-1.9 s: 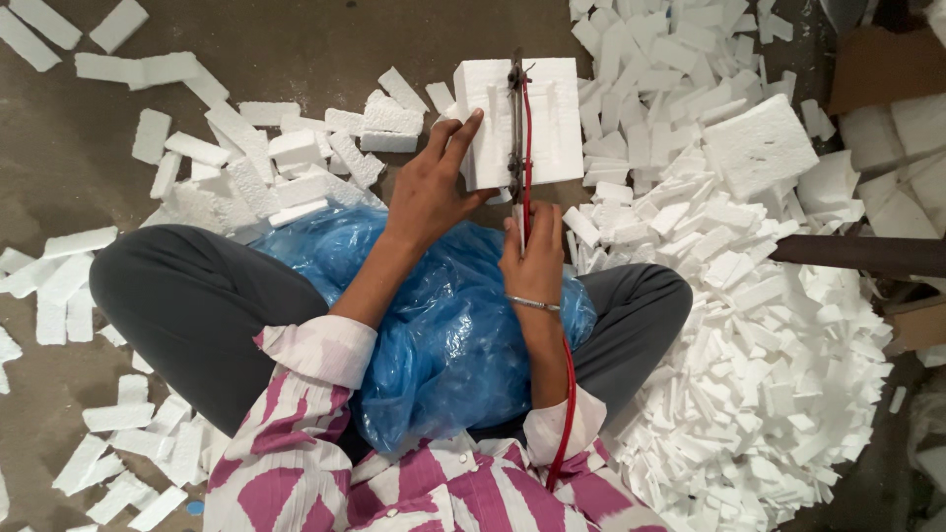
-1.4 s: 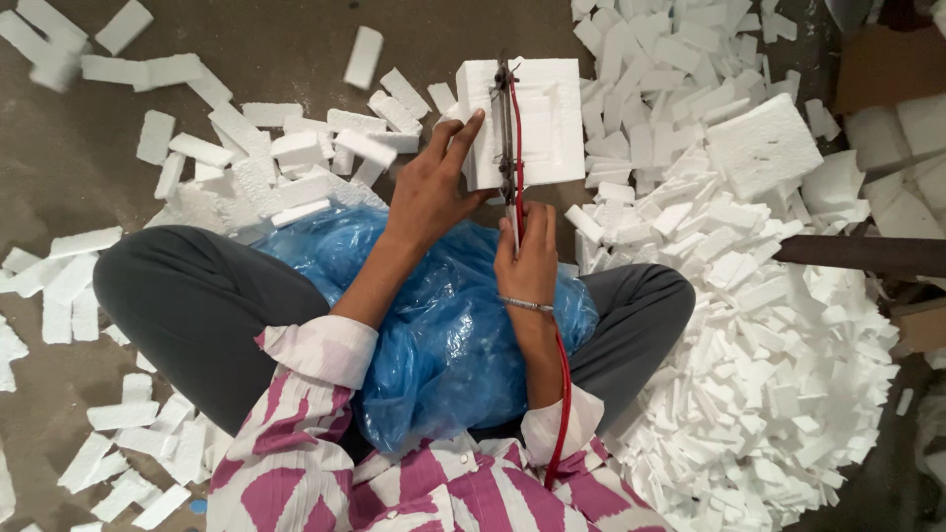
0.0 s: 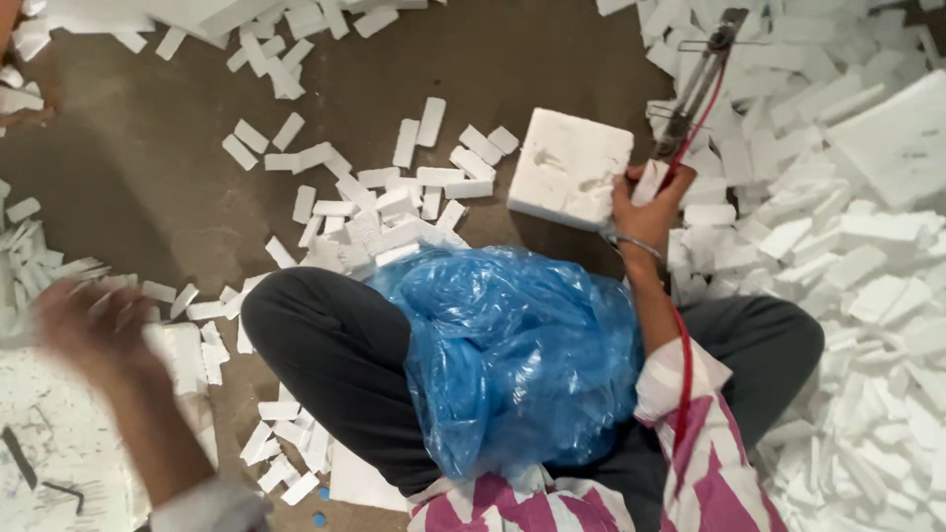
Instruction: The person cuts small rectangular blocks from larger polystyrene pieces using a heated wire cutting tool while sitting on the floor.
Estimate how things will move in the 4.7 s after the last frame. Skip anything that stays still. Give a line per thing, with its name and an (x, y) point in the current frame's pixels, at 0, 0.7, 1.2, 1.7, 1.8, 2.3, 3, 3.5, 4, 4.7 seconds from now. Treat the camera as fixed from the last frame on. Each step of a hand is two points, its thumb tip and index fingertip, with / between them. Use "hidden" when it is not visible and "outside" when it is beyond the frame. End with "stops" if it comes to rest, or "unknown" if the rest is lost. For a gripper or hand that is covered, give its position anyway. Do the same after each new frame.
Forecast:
hot wire cutter with red cable: (689, 106) (698, 125) (691, 118) (679, 110) (678, 109) (674, 114) (677, 114) (705, 128) (712, 122) (705, 127)
pitted worn foam block: (571, 168) (570, 198) (577, 213) (573, 204) (571, 200) (570, 197) (572, 198) (586, 196) (586, 196) hidden
smooth square foam block: hidden hidden hidden hidden hidden hidden outside (134, 37) (543, 116) (576, 170)
plain white foam block: hidden outside (476, 10) stops
left hand: (67, 308)/(69, 286) outside outside outside outside outside (73, 7)/outside (107, 96)/(67, 74) (473, 148)/(466, 115) (556, 233)/(531, 159)
right hand: (617, 178)/(660, 167) (602, 185)/(654, 180) (601, 187)/(654, 181) (595, 181)/(645, 173) (594, 177)/(642, 171) (592, 178)/(638, 176) (599, 178)/(643, 179) (625, 191)/(668, 184) (626, 186)/(665, 184) (637, 180)/(668, 183)

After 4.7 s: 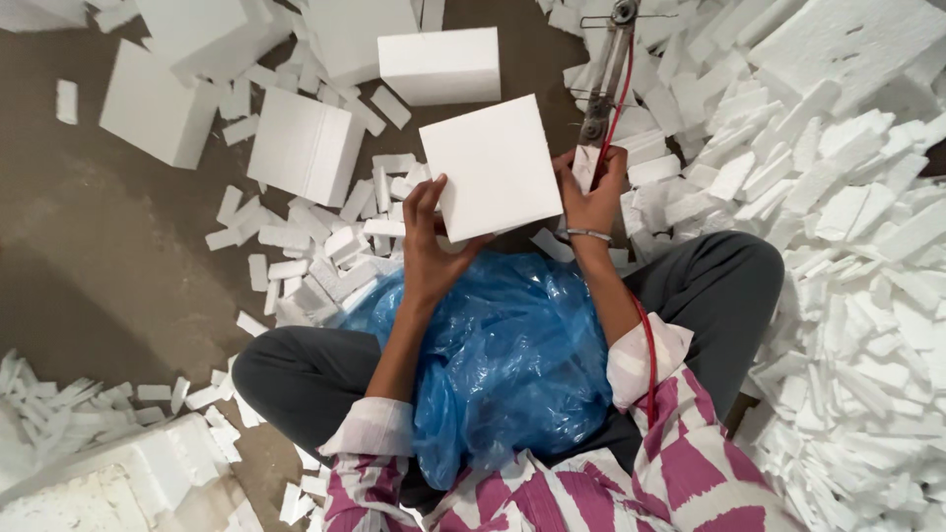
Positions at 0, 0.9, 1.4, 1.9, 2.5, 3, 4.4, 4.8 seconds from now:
hot wire cutter with red cable: (603, 86) (626, 85) (551, 166) (548, 173) (525, 172) (485, 188) (603, 67) (594, 63)
smooth square foam block: (491, 167) (479, 170) (475, 179) (463, 185) (460, 186) (449, 187) (501, 168) (501, 161)
small foam offcut strip: hidden hidden hidden hidden hidden hidden (508, 173) (268, 70)
left hand: (491, 235)/(440, 173) (500, 225)/(440, 181) (506, 227)/(453, 181) (503, 229)/(452, 183) (492, 234)/(448, 187) (486, 234)/(444, 187) (429, 151)/(416, 127) (432, 146)/(407, 119)
right hand: (555, 157)/(586, 151) (598, 173)/(610, 170) (565, 242)/(576, 227) (561, 238)/(575, 223) (539, 244)/(553, 231) (504, 258)/(518, 240) (555, 134)/(593, 110) (548, 133)/(588, 113)

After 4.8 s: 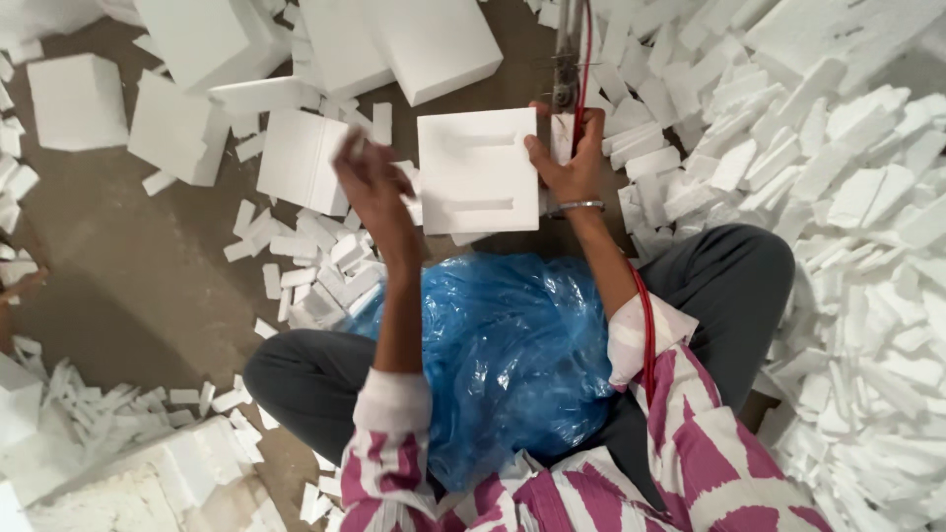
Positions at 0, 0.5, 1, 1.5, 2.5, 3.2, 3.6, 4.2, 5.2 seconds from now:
hot wire cutter with red cable: (568, 71) (600, 82) (521, 89) (494, 107) (441, 135) outside (584, 27) (563, 78) (580, 52)
pitted worn foam block: hidden (456, 178) (456, 178) (456, 178) (456, 178) (456, 178) (456, 178) (461, 146) (458, 138)
smooth square foam block: (477, 170) (449, 113) (444, 101) (430, 118) (439, 119) (445, 110) (416, 238) hidden hidden
square foam block with ridge lines: (306, 160) (306, 160) (306, 160) (306, 160) (306, 160) (306, 160) (306, 160) (306, 160) (273, 149)
left hand: (406, 158)/(383, 134) (472, 218)/(433, 176) (455, 172)/(426, 129) (450, 181)/(420, 136) (448, 187)/(409, 146) (437, 175)/(383, 141) (328, 263)/(333, 237) (236, 298)/(210, 269) (276, 173)/(208, 149)
right hand: (527, 141)/(566, 120) (567, 165)/(592, 160) (536, 179)/(549, 162) (520, 174)/(528, 152) (467, 205)/(479, 189) (563, 103)/(585, 97) (534, 128)/(579, 108) (515, 140)/(560, 119) (521, 126)/(571, 105)

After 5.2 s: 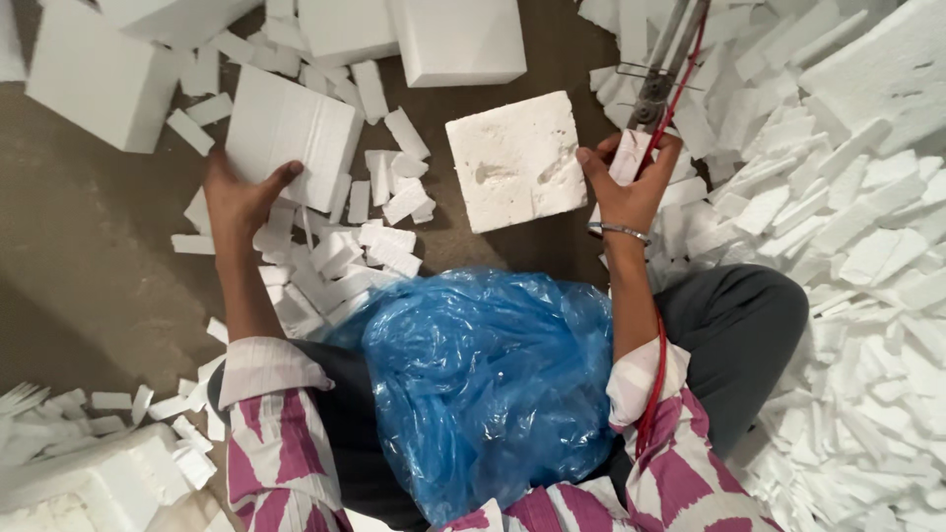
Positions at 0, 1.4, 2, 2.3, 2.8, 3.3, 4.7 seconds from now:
hot wire cutter with red cable: (659, 81) (657, 97) (669, 97) (658, 88) (665, 100) (618, 139) (539, 169)
pitted worn foam block: (517, 160) (550, 202) (550, 202) (550, 202) (550, 202) (550, 202) hidden
square foam block with ridge lines: (291, 137) (507, 123) (528, 122) (524, 128) (533, 140) (526, 147) (512, 155)
left hand: (297, 168)/(220, 133) (503, 206)/(463, 168) (505, 211)/(481, 165) (509, 212)/(471, 164) (512, 221)/(476, 165) (510, 224)/(477, 168) (504, 226)/(467, 172)
right hand: (581, 150)/(638, 135) (596, 163)/(638, 154) (613, 154)/(647, 149) (606, 161)/(639, 150) (612, 173)/(646, 164) (611, 237)/(631, 220) (541, 241)/(557, 219)

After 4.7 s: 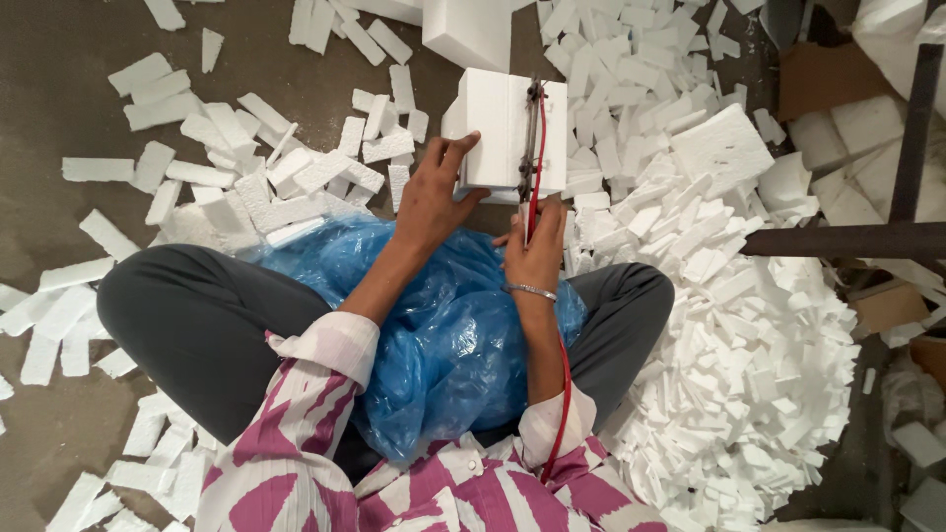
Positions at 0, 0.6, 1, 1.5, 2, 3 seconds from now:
hot wire cutter with red cable: (532, 151) (501, 150) (509, 142) (670, 84) (611, 98) (573, 125)
square foam block with ridge lines: (511, 132) (509, 130) (510, 127) (532, 134) (505, 138) (485, 140)
small foam offcut strip: hidden hidden hidden (528, 150) outside hidden
left hand: (483, 192)/(474, 131) (479, 191)/(472, 132) (479, 189)/(472, 132) (494, 177)/(490, 133) (465, 66)/(463, 23) (581, 240)/(650, 245)
right hand: (517, 213)/(531, 198) (488, 213)/(500, 207) (496, 214)/(506, 201) (598, 132)/(630, 139) (560, 133)/(593, 133) (532, 140)/(566, 139)

